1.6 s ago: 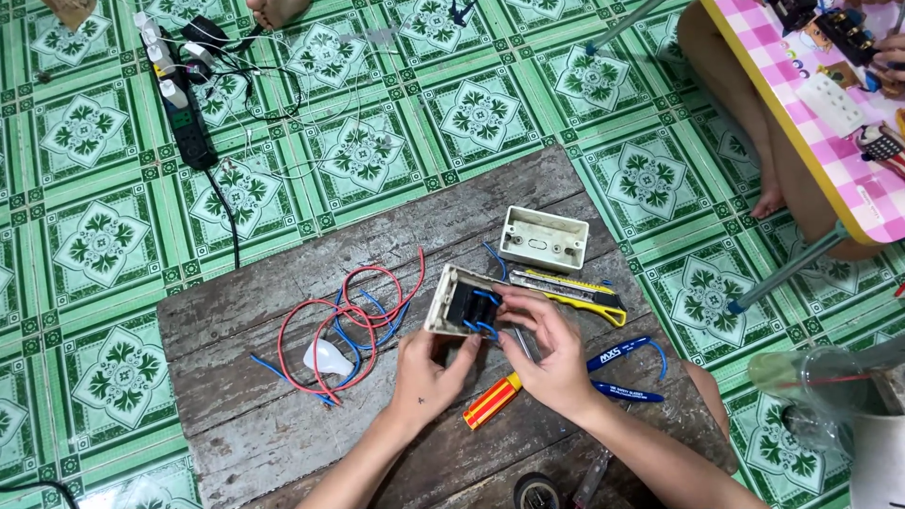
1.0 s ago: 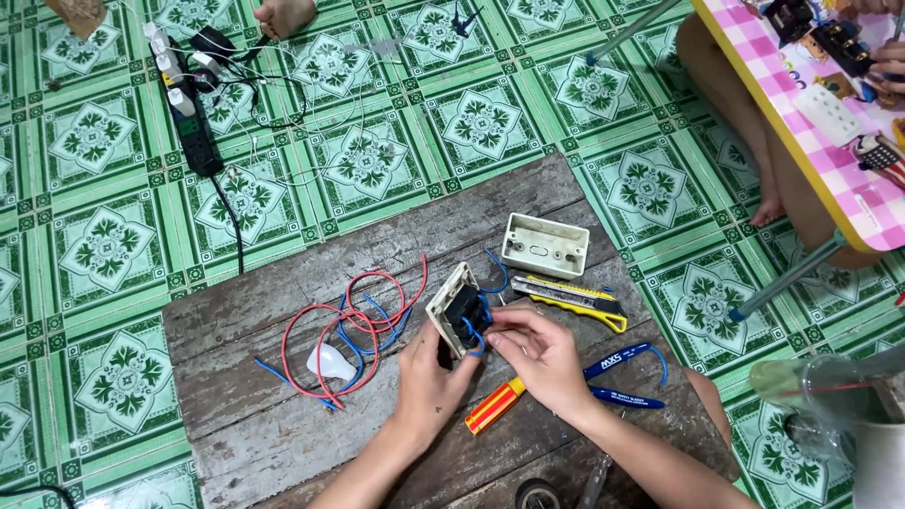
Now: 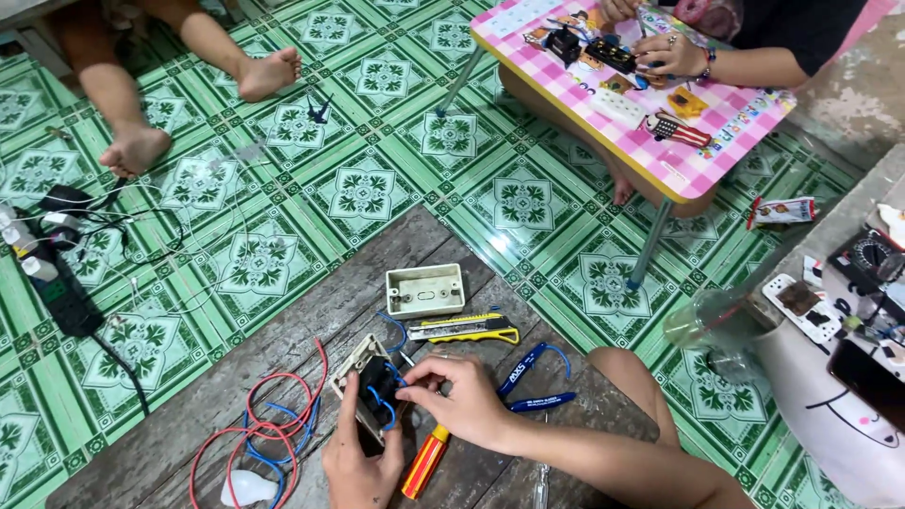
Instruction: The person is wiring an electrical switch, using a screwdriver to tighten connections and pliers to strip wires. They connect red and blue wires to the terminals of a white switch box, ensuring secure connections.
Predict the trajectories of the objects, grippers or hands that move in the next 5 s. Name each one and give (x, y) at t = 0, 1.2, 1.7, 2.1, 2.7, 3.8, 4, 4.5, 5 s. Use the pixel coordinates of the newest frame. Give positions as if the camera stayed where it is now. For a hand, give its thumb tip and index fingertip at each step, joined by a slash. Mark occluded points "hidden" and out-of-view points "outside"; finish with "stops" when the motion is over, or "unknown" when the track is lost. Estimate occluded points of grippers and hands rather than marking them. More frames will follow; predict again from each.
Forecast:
white switch plate with black terminals and blue wires: (371, 386) (373, 384) (372, 385) (372, 386) (371, 384) (376, 382) (374, 383) (365, 383) (347, 382)
thin metal screwdriver: hidden (458, 413) (457, 416) (443, 400) (438, 408) (448, 418) (445, 419) (434, 405) (433, 402)
left hand: (387, 420)/(349, 377) (397, 411)/(354, 369) (395, 413)/(353, 368) (395, 416)/(355, 369) (394, 412)/(351, 369) (395, 414)/(356, 366) (396, 414)/(355, 366) (389, 410)/(341, 367) (372, 404)/(286, 374)

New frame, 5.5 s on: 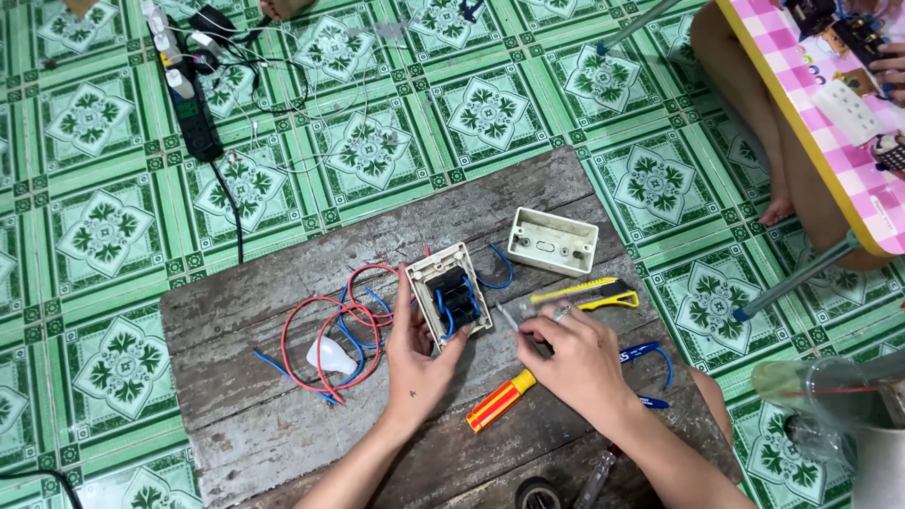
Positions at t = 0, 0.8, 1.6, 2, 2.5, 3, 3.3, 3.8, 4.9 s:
white switch plate with black terminals and blue wires: (448, 296) (445, 292) (456, 294) (454, 295) (454, 294) (459, 294) (460, 293) (456, 299) (487, 335)
thin metal screwdriver: (526, 336) (578, 344) outside (564, 497) (559, 398) (620, 393) (568, 374) (590, 341) (615, 342)
roll of black electrical tape: (539, 496) (539, 496) (539, 496) (533, 479) (533, 391) stops
left hand: (467, 328)/(399, 264) (456, 325)/(404, 265) (464, 327)/(415, 269) (469, 327)/(415, 270) (465, 326)/(408, 265) (468, 327)/(415, 267) (470, 329)/(423, 273) (470, 335)/(441, 284) (493, 375)/(503, 324)
right hand: (520, 333)/(524, 326) (569, 359)/(575, 338) outside/(562, 483) outside/(548, 455) (537, 423)/(537, 373) (589, 393)/(580, 393) (549, 379)/(544, 384) (581, 342)/(570, 347) (615, 341)/(605, 336)

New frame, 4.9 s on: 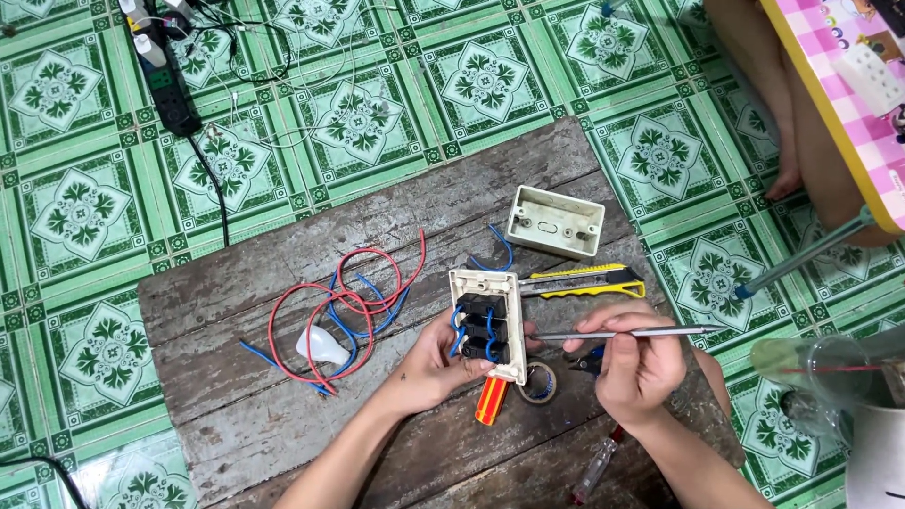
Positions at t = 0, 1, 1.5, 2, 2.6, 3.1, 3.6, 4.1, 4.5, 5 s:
white switch plate with black terminals and blue wires: (486, 325) (483, 308) (507, 313) (504, 308) (497, 312) (497, 308) stops
thin metal screwdriver: (622, 334) (638, 334) (617, 361) (549, 396) (512, 362) (517, 370) (509, 370) (512, 376) (488, 371) (516, 355)
left hand: (493, 368)/(503, 313) (493, 347)/(483, 293) (497, 347)/(480, 300) (490, 351)/(479, 301) (496, 350)/(475, 303) (496, 350)/(474, 301) (497, 347)/(475, 302) (495, 342)/(476, 302) (487, 357)/(470, 300) (486, 348)/(468, 295)
right hand: (623, 333)/(611, 327) (628, 333)/(621, 318) (611, 358)/(613, 350) (531, 386)/(522, 378) (476, 367)/(479, 342) (486, 361)/(474, 354) (475, 373)/(485, 355) (477, 376)/(481, 358) (488, 363)/(473, 352) (494, 351)/(497, 340)

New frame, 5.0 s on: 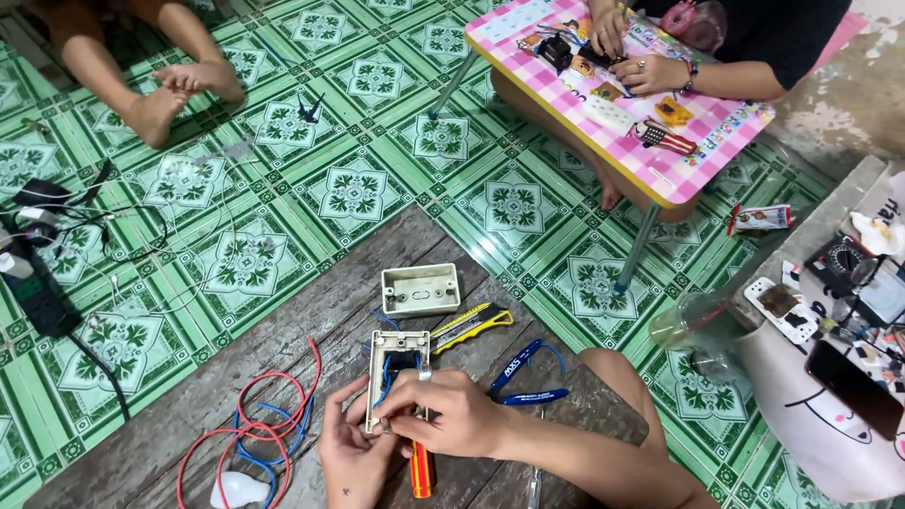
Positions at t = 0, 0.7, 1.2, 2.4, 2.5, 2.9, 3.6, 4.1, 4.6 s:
white switch plate with black terminals and blue wires: (399, 378) (391, 377) (382, 377) (363, 375) stops
thin metal screwdriver: (402, 416) (393, 429) (393, 441) (407, 424) (408, 415) (397, 424) stops
left hand: (401, 424)/(369, 381) (408, 424)/(371, 386) (391, 421)/(359, 389) (377, 414)/(340, 389) (379, 414)/(341, 391) (384, 410)/(345, 391) (383, 414)/(337, 392) (385, 416)/(336, 394) (395, 416)/(337, 391)
right hand: (384, 421)/(378, 410) (374, 440)/(373, 422) (369, 454)/(371, 431) (369, 443)/(371, 423) (366, 438)/(369, 417) (368, 435)/(369, 419) (373, 433)/(365, 415) (371, 434)/(361, 418) (373, 434)/(379, 417)

